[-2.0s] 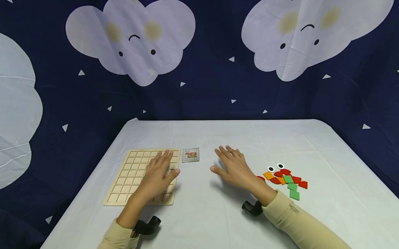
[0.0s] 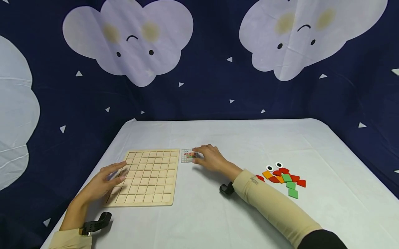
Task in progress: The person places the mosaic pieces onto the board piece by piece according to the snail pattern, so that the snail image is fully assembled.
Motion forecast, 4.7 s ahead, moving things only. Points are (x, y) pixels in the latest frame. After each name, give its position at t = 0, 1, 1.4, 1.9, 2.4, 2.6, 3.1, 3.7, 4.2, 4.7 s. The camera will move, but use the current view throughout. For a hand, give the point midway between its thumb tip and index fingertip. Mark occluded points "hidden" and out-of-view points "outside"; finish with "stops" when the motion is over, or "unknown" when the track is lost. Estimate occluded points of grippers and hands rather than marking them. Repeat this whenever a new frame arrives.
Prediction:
wooden grid board: (143, 176) (143, 176) (144, 177) (154, 178) (174, 179) (183, 179) (207, 178) (217, 177) stops
snail pattern card: (190, 156) (190, 156) (190, 156) (199, 157) (220, 157) (229, 157) (246, 157) (254, 156) stops
left hand: (125, 170) (116, 177) (117, 177) (127, 180) (145, 181) (155, 181) (177, 180) (188, 179) (190, 178) (191, 178)
right hand: (193, 155) (191, 155) (193, 157) (202, 159) (224, 160) (234, 159) (251, 158) (258, 157) (260, 155) (271, 153)

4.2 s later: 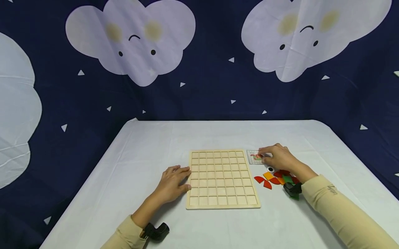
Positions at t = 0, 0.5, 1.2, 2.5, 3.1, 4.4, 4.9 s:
red quarter-circle piece: (303, 185) (303, 185) (303, 185) (303, 185) (301, 185) (257, 167) (238, 163)
right hand: (261, 156) (273, 154) (289, 169) (307, 184) (299, 186) (258, 168) (238, 164)

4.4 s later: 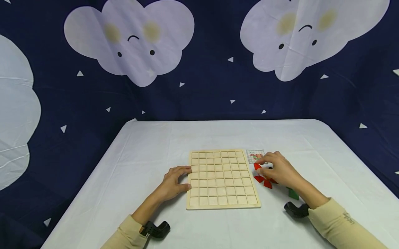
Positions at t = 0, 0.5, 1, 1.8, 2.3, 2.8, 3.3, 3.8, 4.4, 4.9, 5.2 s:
red quarter-circle piece: (257, 167) (238, 163) (234, 165) stops
red quarter-circle piece: (294, 177) (294, 177) (294, 177) (294, 177) (294, 177) (294, 177) (294, 177) (294, 175) (295, 176) (292, 172) (277, 170)
right hand: (258, 168) (238, 164) (234, 166) (237, 164) (266, 162) (289, 168) (294, 174) (294, 176) (295, 177) (292, 173) (277, 171)

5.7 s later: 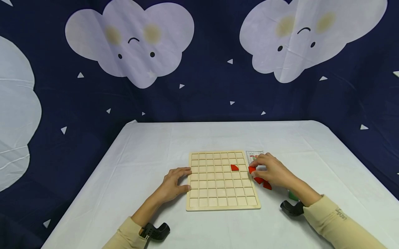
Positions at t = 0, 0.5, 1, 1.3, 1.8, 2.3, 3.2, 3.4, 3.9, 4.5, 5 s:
red quarter-circle piece: (252, 169) (239, 172) (236, 173) stops
right hand: (251, 172) (238, 174) (235, 174) (235, 175) (235, 175) (250, 167) (282, 175) (284, 177) (284, 181) (282, 184) (285, 181)

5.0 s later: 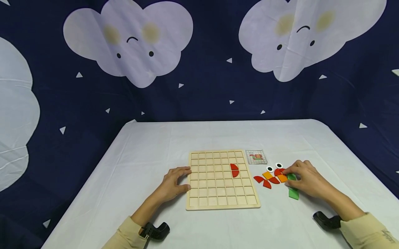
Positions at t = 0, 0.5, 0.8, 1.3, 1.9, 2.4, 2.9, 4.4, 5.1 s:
orange square piece: (282, 178) (283, 181) (284, 182) (282, 179) (252, 168) (232, 164) (225, 165) stops
right hand: (285, 180) (285, 182) (285, 182) (283, 180) (254, 169) (233, 165) (226, 166) (226, 168) (238, 162)

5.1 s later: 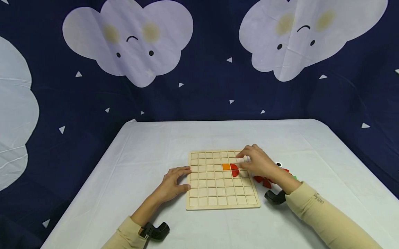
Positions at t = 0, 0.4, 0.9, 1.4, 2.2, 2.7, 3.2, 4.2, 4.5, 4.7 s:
orange square piece: (268, 176) (268, 176) (268, 176) (268, 176) (269, 176) (269, 177) (268, 174) (234, 171) (229, 171) (228, 171)
right hand: (238, 162) (251, 164) (263, 169) (265, 175) (269, 177) (269, 177) (268, 176) (234, 172) (229, 172) (228, 172)

